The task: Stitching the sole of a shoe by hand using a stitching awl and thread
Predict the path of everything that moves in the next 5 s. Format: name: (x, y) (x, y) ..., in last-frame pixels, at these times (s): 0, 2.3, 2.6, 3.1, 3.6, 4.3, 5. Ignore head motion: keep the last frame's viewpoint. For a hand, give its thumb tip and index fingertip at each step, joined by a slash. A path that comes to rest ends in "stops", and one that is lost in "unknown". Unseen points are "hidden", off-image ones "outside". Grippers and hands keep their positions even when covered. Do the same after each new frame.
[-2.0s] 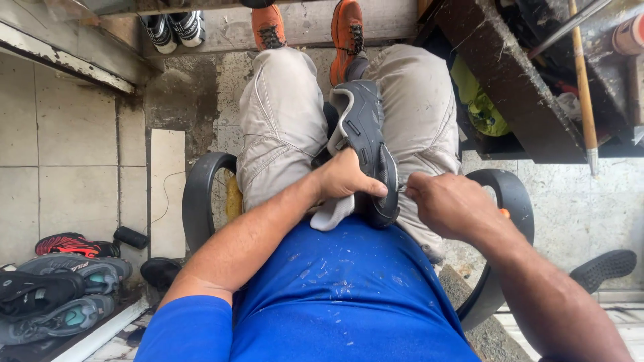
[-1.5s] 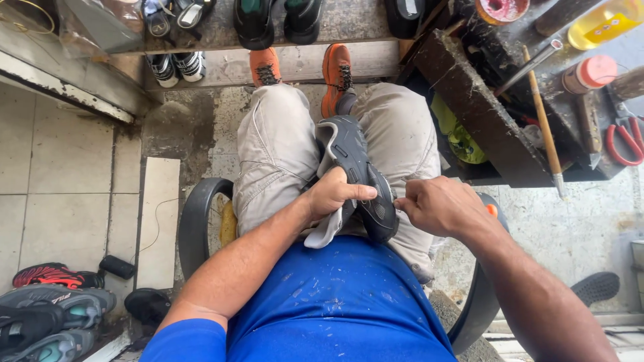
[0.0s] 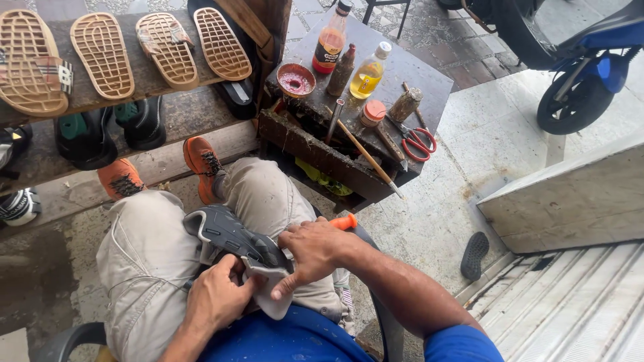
orange-handled stitching awl: (332, 226) (326, 232) (326, 235) (327, 232) (330, 238) (337, 248) (337, 251)
thin black thread: (161, 282) hidden (122, 338) (141, 307) (158, 280) (151, 295) (142, 312)
right hand: (275, 299)/(286, 251) (274, 286)/(282, 249) (274, 290)/(283, 251) (275, 291)/(281, 254) (262, 301)/(277, 261) (281, 259)/(289, 263) (297, 260)/(288, 267)

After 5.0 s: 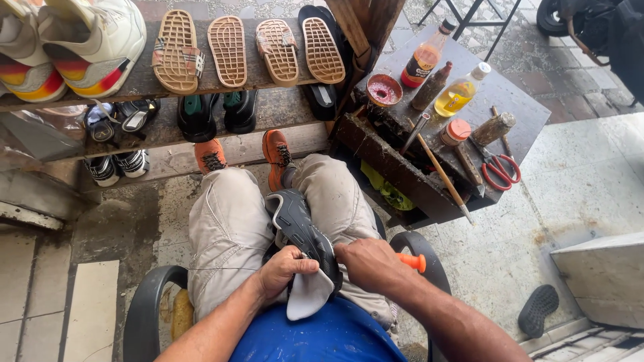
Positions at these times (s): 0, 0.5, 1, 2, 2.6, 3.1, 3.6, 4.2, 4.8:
orange-handled stitching awl: (401, 260) (402, 260) (401, 265) (400, 254) (405, 262) (409, 264) (404, 269) (385, 270) (445, 268)
thin black thread: (223, 268) (228, 273) (239, 260) (262, 235) (244, 253) (230, 268) (224, 269) (289, 266) (350, 263)
left hand: (318, 267)/(321, 272) (321, 273)/(323, 275) (304, 265)/(293, 259) (243, 240)/(264, 243) (315, 234)/(318, 264) (327, 247)/(326, 272) (319, 253)/(329, 260) (300, 245)/(309, 256) (303, 258)/(308, 264)
right hand: (359, 259)/(349, 263) (356, 263)/(344, 265) (356, 258)/(346, 259) (343, 253)/(348, 254) (347, 261)/(345, 266) (344, 263)/(343, 269) (355, 266)/(347, 270) (341, 265)/(331, 257) (357, 284)/(386, 268)

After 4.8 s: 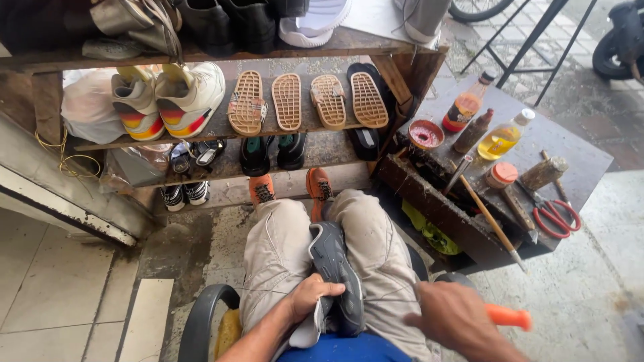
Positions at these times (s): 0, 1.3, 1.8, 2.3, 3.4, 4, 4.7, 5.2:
black and gray cycling shoe: (335, 274) (339, 268) (340, 269) (338, 270) (344, 263) (332, 271) (344, 272) (338, 264)
orange-handled stitching awl: (493, 315) outside (488, 319) hidden hidden hidden (427, 356) (427, 339)
thin black thread: (390, 300) (389, 311) (391, 282) hidden hidden hidden hidden hidden
left hand: (344, 290)/(348, 297) (337, 281)/(342, 279) (336, 280)/(340, 282) (326, 276)/(305, 293) (231, 254)/(246, 259) (179, 254)/(177, 275) (343, 279)/(344, 270) (348, 303)/(339, 261)
right hand: (397, 322)/(428, 309) (416, 341)/(410, 320) (420, 309)/(418, 284) (453, 304)/(450, 278) (409, 298)/(419, 264) (345, 317)/(367, 305) (416, 341)/(419, 322) (426, 359)/(424, 326)

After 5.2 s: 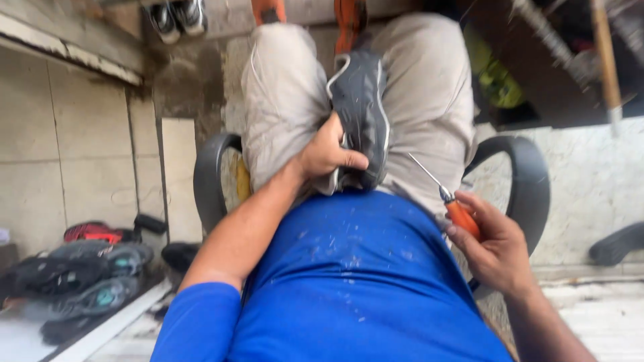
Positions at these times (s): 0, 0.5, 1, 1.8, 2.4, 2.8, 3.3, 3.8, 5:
black and gray cycling shoe: (359, 116) (359, 117) (360, 116) (358, 117) (357, 125) (360, 124) (358, 122) (352, 112) (374, 102)
orange-handled stitching awl: (456, 209) (435, 206) (432, 206) (431, 195) (424, 192) (431, 193) (422, 187) hidden (537, 124)
thin black thread: hidden (432, 158) (432, 158) (432, 158) hidden hidden hidden hidden (348, 116)
left hand: (367, 163)/(361, 110) (358, 162)/(361, 120) (356, 162)/(361, 122) (362, 169)/(368, 134) (362, 170)/(368, 132) (368, 175)/(375, 148) (370, 173)/(373, 143) (382, 152)/(379, 131) (318, 120)/(321, 121)
right hand: (448, 228)/(456, 195) (430, 217)/(429, 196) (427, 216)/(426, 195) (433, 203)/(416, 186) (425, 198)/(409, 183) (430, 201)/(416, 185) (423, 194)/(410, 180) (399, 146)/(405, 154) (424, 131)/(427, 125)

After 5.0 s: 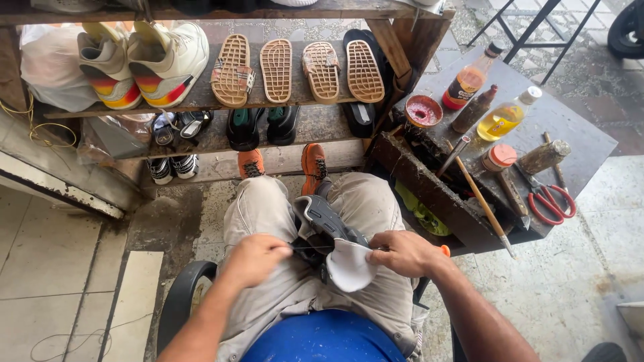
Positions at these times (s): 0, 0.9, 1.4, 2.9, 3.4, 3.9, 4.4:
orange-handled stitching awl: (441, 250) (437, 253) hidden (419, 285) (435, 295) (373, 316) (371, 297)
thin black thread: (310, 247) hidden hidden hidden hidden hidden (382, 264)
left hand: (286, 250)/(288, 251) (334, 275)/(309, 263) (327, 239)/(338, 254) (326, 253)/(336, 265) (331, 271)/(335, 278) (339, 236)/(335, 238) (326, 244)/(331, 245)
right hand: (367, 257)/(370, 253) (362, 263)/(367, 256) (367, 265)/(363, 264) (361, 272)/(360, 266) (354, 310)/(380, 298) (360, 335)/(358, 302) (382, 266)/(393, 261)

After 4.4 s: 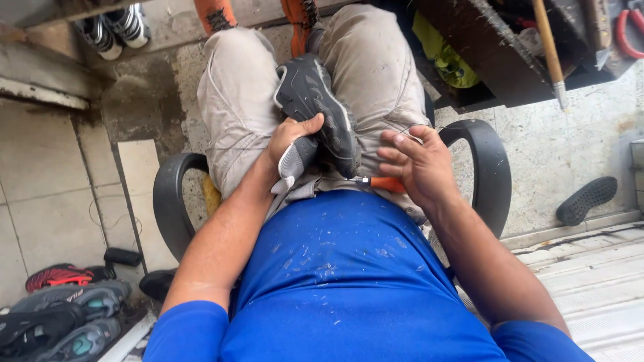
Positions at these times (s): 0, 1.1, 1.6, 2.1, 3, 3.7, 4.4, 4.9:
orange-handled stitching awl: (382, 183) (382, 183) (382, 183) (382, 183) (389, 184) (451, 228) (400, 213) (402, 212)
thin black thread: (397, 134) (410, 169) (410, 163) (412, 169) (239, 141) (408, 186) stops
left hand: (326, 116)/(333, 116) (318, 131)/(302, 157) (165, 155)/(163, 158) (63, 144)/(85, 159) (111, 149)/(99, 132) (332, 171)/(323, 116) (326, 172)/(316, 115) (325, 172)/(316, 118)
right hand: (398, 138)/(413, 129) (479, 170)/(479, 136) unknown

